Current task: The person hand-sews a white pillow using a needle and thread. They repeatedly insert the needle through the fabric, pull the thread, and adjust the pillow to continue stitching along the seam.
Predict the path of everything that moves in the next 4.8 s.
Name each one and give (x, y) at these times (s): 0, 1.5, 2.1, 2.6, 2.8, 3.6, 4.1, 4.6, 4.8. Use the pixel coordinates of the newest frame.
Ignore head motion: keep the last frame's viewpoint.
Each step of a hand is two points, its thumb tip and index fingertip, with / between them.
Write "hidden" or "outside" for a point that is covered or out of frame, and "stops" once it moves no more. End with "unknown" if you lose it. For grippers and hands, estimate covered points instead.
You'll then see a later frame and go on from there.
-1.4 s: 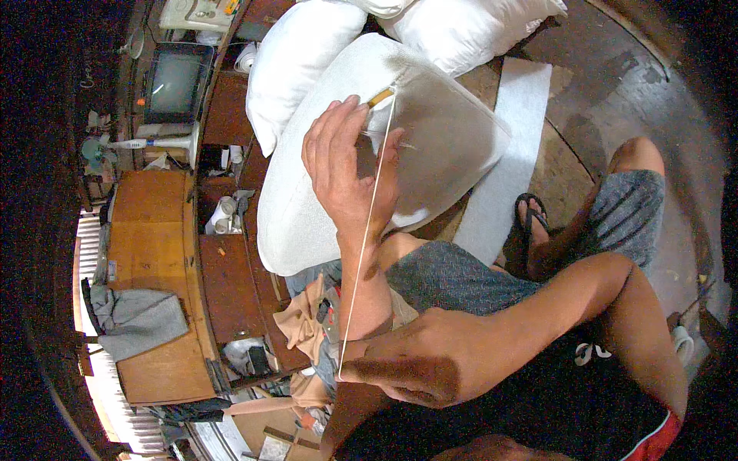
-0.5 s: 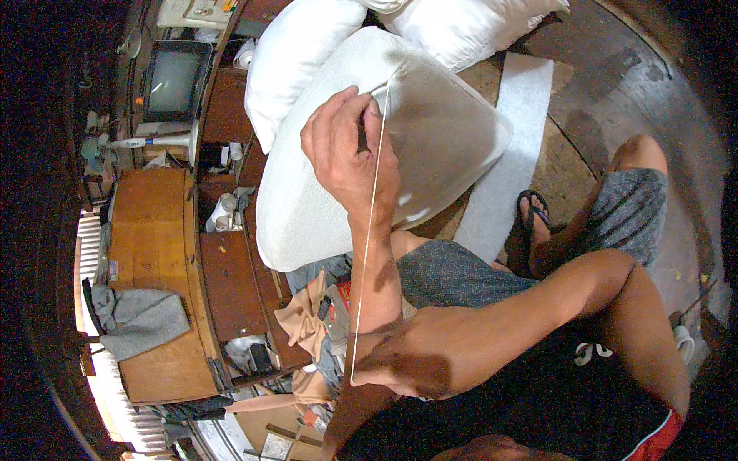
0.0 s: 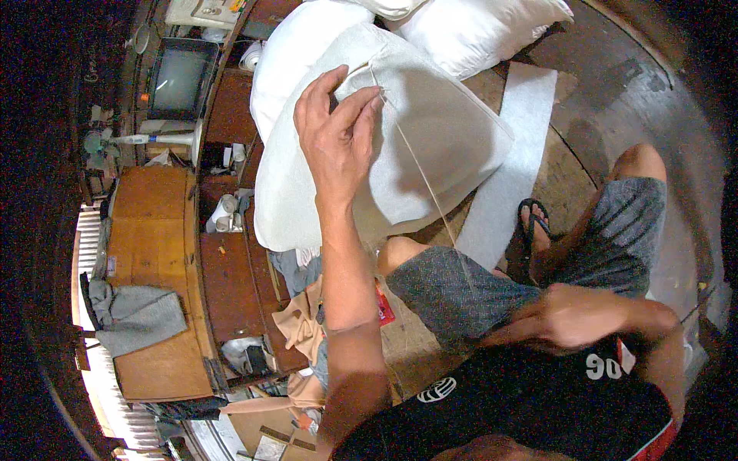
white fabric-covered foam pillow: (384, 138) (398, 156) (380, 156) (375, 158) (373, 161) (391, 157) (398, 157) stops
needle with white thread: (436, 203) (414, 89) (433, 90) (434, 96) (434, 97) (417, 94) (412, 97) stops
left hand: (371, 104)/(370, 87) (379, 124)/(364, 115) (346, 157)/(327, 132) (331, 157)/(329, 147) (318, 161)/(313, 157) (389, 130)/(376, 119) (388, 119)/(375, 115) stops
right hand: (527, 346)/(492, 341) (443, 87)/(431, 74) (462, 98)/(452, 78) (459, 102)/(447, 87) (461, 104)/(448, 87) (449, 106)/(438, 88) (446, 111)/(435, 95) (435, 116)/(432, 103) (434, 114)/(430, 103)

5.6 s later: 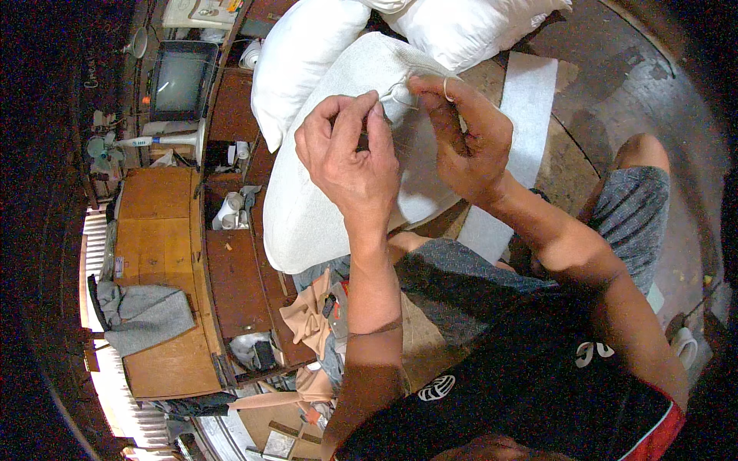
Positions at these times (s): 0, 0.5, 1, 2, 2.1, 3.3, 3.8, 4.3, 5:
needle with white thread: (401, 90) (400, 86) (396, 82) (393, 83) (395, 83) (389, 85) (381, 91) (350, 105) (355, 215)
left hand: (376, 109)/(372, 97) (376, 107)/(371, 95) (377, 105)/(371, 94) (375, 105)/(368, 94) (377, 103)/(370, 95) (375, 104)/(367, 95) (371, 105)/(367, 100) (326, 120)/(323, 119) (318, 305)/(326, 304)
right hand: (429, 101)/(418, 85) (429, 97)/(421, 89) (426, 94)/(416, 81) (427, 83)/(411, 75) (430, 78)/(414, 71) (425, 71)/(407, 69) (413, 67)/(395, 72) (410, 70)/(402, 65) (436, 138)/(427, 135)

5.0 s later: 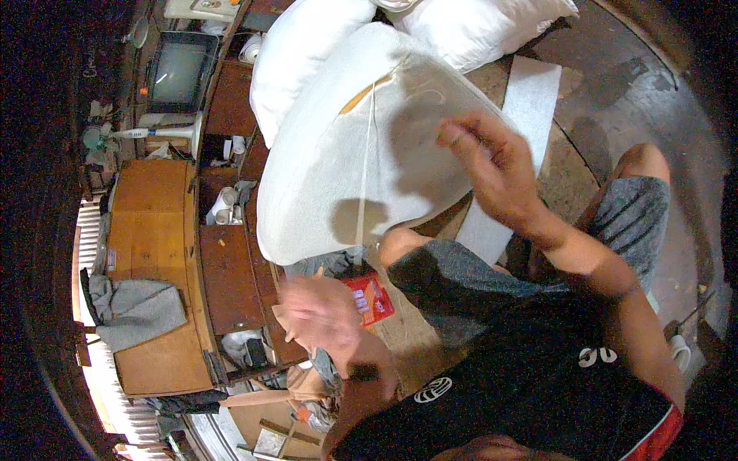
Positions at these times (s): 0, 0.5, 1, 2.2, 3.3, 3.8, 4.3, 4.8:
white fabric-covered foam pillow: (383, 143) (383, 143) (383, 143) (400, 149) stops
needle with white thread: (362, 213) (376, 184) (458, 150) (425, 92) (415, 101) (411, 99) stops
left hand: (321, 305)/(329, 304) (474, 308)/(478, 298) (435, 262)/(431, 255) (397, 124)/(376, 116) (401, 116)/(387, 111) (395, 112)/(384, 113) stops
right hand: (448, 138)/(438, 134) (395, 209)/(371, 187) (488, 186)/(473, 162) (456, 105)/(445, 85) (451, 105)/(439, 87) (439, 106)/(428, 89) (438, 108)/(428, 91) (446, 104)/(431, 87)

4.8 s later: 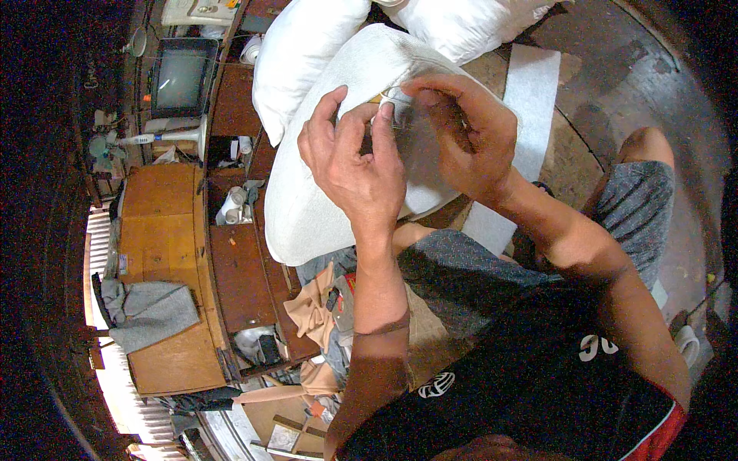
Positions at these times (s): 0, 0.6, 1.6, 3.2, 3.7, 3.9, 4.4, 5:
needle with white thread: (394, 92) (400, 87) (397, 88) (378, 236) (322, 175) (290, 141) (289, 164) (283, 134)
left hand: (384, 112)/(375, 108) (383, 117)/(373, 110) (386, 118)/(374, 112) (391, 265)/(412, 260) (300, 170)/(327, 144) (274, 163)/(310, 141) (255, 194)/(290, 180) (252, 139)/(280, 136)
right hand: (433, 100)/(416, 84) (425, 83)/(415, 78) (417, 69)/(405, 79) (398, 279)/(373, 258) (418, 97)/(379, 53) (402, 104)/(351, 70) (403, 97)/(357, 63) (386, 77)/(353, 33)

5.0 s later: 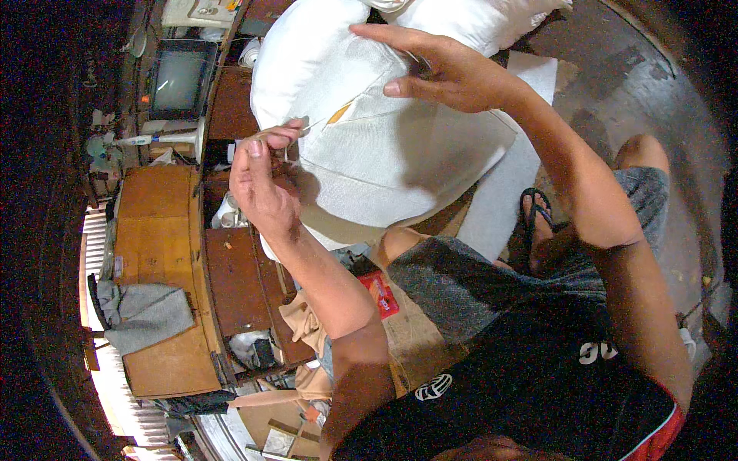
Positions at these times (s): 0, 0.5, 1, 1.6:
needle with white thread: (283, 141) (278, 147) (285, 157) (390, 128)
left hand: (251, 145)/(279, 142) (247, 140)/(273, 138) (255, 174)/(285, 161) (422, 218)/(414, 209)
right hand: (384, 86)/(352, 41) (375, 72)/(352, 36) (387, 74)/(373, 34) (399, 143)/(395, 136)

